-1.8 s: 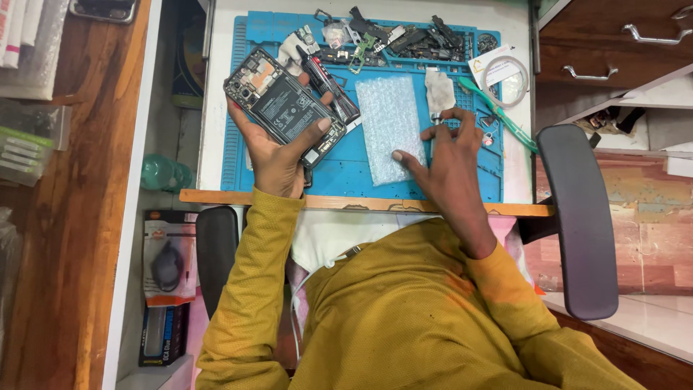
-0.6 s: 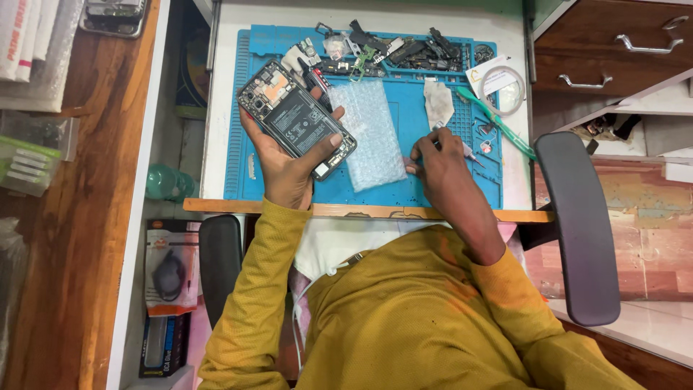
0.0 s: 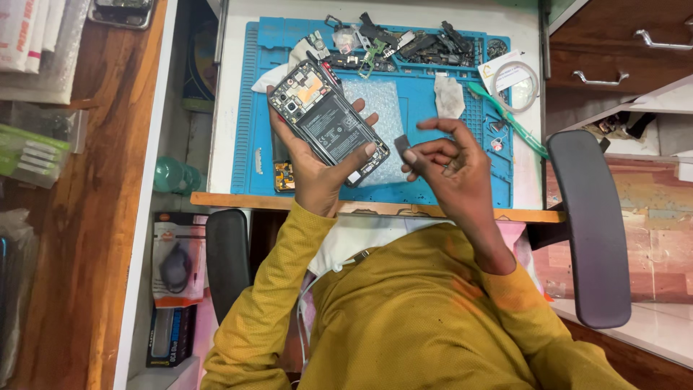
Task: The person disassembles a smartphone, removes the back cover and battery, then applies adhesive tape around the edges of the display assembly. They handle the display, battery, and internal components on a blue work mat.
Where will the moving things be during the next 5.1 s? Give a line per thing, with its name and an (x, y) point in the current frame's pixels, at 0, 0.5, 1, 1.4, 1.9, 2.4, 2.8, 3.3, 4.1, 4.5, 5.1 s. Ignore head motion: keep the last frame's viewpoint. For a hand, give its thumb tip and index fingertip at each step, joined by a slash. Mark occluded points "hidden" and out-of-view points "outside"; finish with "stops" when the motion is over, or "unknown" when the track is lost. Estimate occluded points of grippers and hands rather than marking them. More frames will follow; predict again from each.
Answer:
left hand: (374, 151)/(278, 87) (379, 151)/(278, 92) (376, 149)/(275, 95) (378, 151)/(274, 98) (378, 151)/(273, 98) (378, 150)/(274, 94) (379, 152)/(277, 94) (379, 149)/(281, 89) (378, 152)/(277, 90) (357, 138)/(267, 87) (290, 132)/(279, 83)
right hand: (411, 157)/(420, 134) (403, 155)/(404, 141) (400, 158)/(405, 148) (399, 159)/(403, 150) (399, 158)/(404, 146) (407, 154)/(402, 145) (404, 155)/(401, 145) (408, 156)/(401, 147) (420, 150)/(418, 139) (405, 153)/(407, 141) (354, 191)/(387, 126)

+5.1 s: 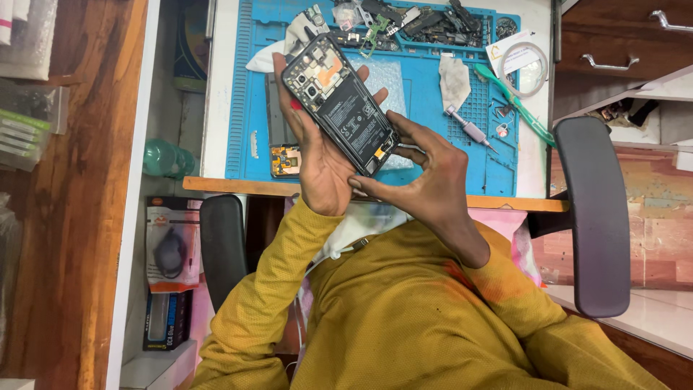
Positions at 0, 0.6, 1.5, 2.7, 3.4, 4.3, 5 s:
smartphone frame with battery: (340, 105) (342, 104) (348, 104) (419, 60) (430, 59) (510, 48) (416, 97)
copper-backed display panel: hidden hidden (312, 116) (298, 105) (326, 132) (339, 137) (357, 145)
left hand: (289, 116)/(278, 62) (295, 121)/(280, 63) (290, 122)/(273, 73) (244, 91)/(282, 48) (304, 93)/(305, 79) (319, 97)/(323, 84) (336, 107)/(341, 95)
right hand: (356, 179)/(393, 111) (358, 179)/(389, 113) (363, 178)/(390, 117) (432, 135)/(428, 110) (459, 120)/(420, 109) (523, 109)/(488, 85) (410, 145)/(461, 107)

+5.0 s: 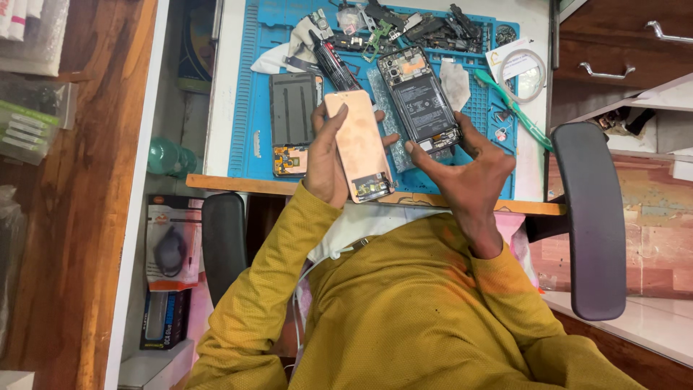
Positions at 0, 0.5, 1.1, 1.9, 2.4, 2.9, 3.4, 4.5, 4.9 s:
smartphone frame with battery: (418, 100) (415, 108) (412, 107) (412, 108) (411, 106) (411, 105) (408, 111) (502, 50) (428, 9)
copper-backed display panel: (360, 146) (360, 146) (336, 134) (356, 133) (351, 132) (347, 135) (344, 133) (291, 116) (290, 122)
left hand: (340, 109)/(345, 97) (343, 113)/(341, 96) (309, 101)/(328, 83) (311, 100)/(364, 78) (307, 99)/(353, 74) (303, 98)/(357, 78) (301, 100)/(349, 78) (232, 92)/(280, 57) (232, 96)/(272, 68)
right hand: (412, 147)/(461, 110) (407, 153)/(450, 121) (402, 160)/(447, 107) (402, 156)/(450, 107) (405, 150)/(445, 106) (402, 151)/(435, 106) (429, 123)/(429, 110) (567, 20)/(491, 12) (424, 57)/outside

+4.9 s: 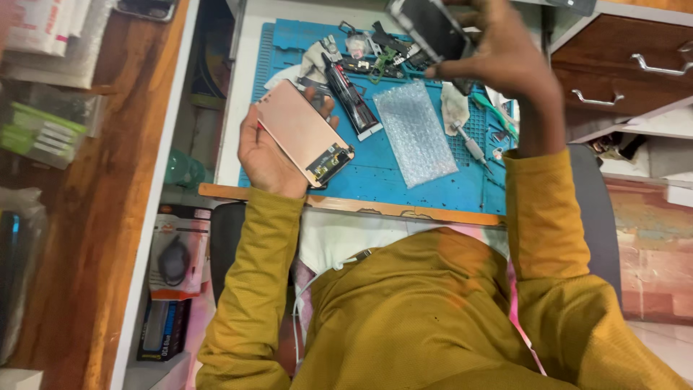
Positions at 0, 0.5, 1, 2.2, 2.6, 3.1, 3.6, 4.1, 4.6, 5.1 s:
smartphone frame with battery: (435, 32) (420, 38) (412, 46) stops
copper-backed display panel: (303, 133) (307, 135) (310, 136) (343, 135) (342, 139) (336, 138) (342, 136) (444, 116) (442, 145) (432, 160)
bubble wrap sleeve: (416, 133) (416, 133) (416, 133) (411, 127) (418, 141) (413, 157) (413, 157) (408, 160) (407, 171) (402, 185)
black glue tube: (352, 100) (352, 100) (352, 100) (352, 100) (352, 100) (352, 100) (352, 100) (352, 100) (352, 100) (347, 81)
left hand: (250, 108)/(289, 83) (255, 112)/(294, 89) (262, 111)/(301, 90) (286, 110)/(324, 69) (275, 114)/(318, 70) (261, 121)/(292, 73) (265, 118)/(297, 71) (354, 128)/(366, 118) (357, 143)/(359, 128) (361, 125)/(378, 113)
right hand: (431, 77)/outside (413, 72)/(421, 9) (409, 85)/(406, 7) (396, 160)/(421, 103) (409, 187)/(423, 99) (397, 189)/(393, 138) (400, 167)/(377, 162) (518, 132)/(492, 128) (504, 144)/(482, 147) (493, 149)/(472, 152)

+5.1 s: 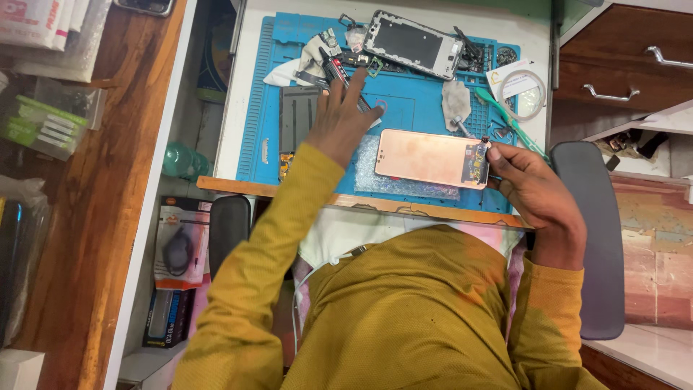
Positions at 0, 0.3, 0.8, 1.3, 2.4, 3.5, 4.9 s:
copper-backed display panel: (432, 159) (428, 161) (415, 166) (405, 163) (397, 148) stops
bubble wrap sleeve: (401, 181) (401, 181) (401, 181) (392, 186) (393, 170) (409, 161) (409, 161)
black glue tube: (342, 78) (365, 87) stops
thin white tape roll: (522, 94) (522, 94) (522, 94) (522, 94) (522, 94) (522, 94) (566, 68)
left hand: (360, 123)/(378, 111) (375, 101)/(385, 86) (359, 127)/(353, 128) (351, 142)/(340, 148) (349, 138)/(349, 135) (398, 175)/(402, 154) (401, 176)/(405, 154)
right hand: (495, 149)/(473, 152) (489, 153)/(469, 154) (466, 159)/(453, 161) (463, 155)/(459, 144) (454, 143)/(451, 126) (447, 142)/(445, 128) (580, 89)/(586, 89)

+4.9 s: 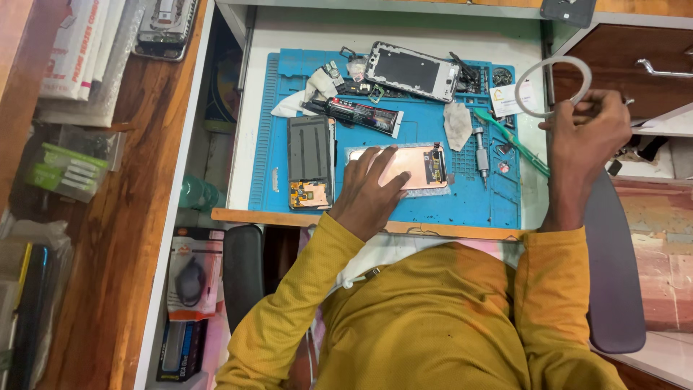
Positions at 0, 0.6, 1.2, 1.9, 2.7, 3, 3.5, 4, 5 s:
thin white tape roll: (552, 87) (564, 66) (533, 73) (526, 78) (420, 160) (414, 155) (400, 153) (400, 170) (386, 154)
left hand: (404, 197)/(406, 176) (403, 197)/(406, 175) (404, 197)/(408, 176) (409, 194)/(410, 174) (408, 188)/(407, 172) (393, 173)/(395, 156) (369, 156)/(372, 126) (384, 162)/(391, 136) (391, 182)/(360, 122)
right hand: (569, 103)/(574, 104) (562, 80)/(574, 72) (522, 100)/(532, 98) (515, 103)/(523, 100) (447, 153)/(428, 147) (460, 152)/(464, 146) (423, 177)/(412, 165) (406, 204)/(409, 191) (428, 167)/(411, 168)

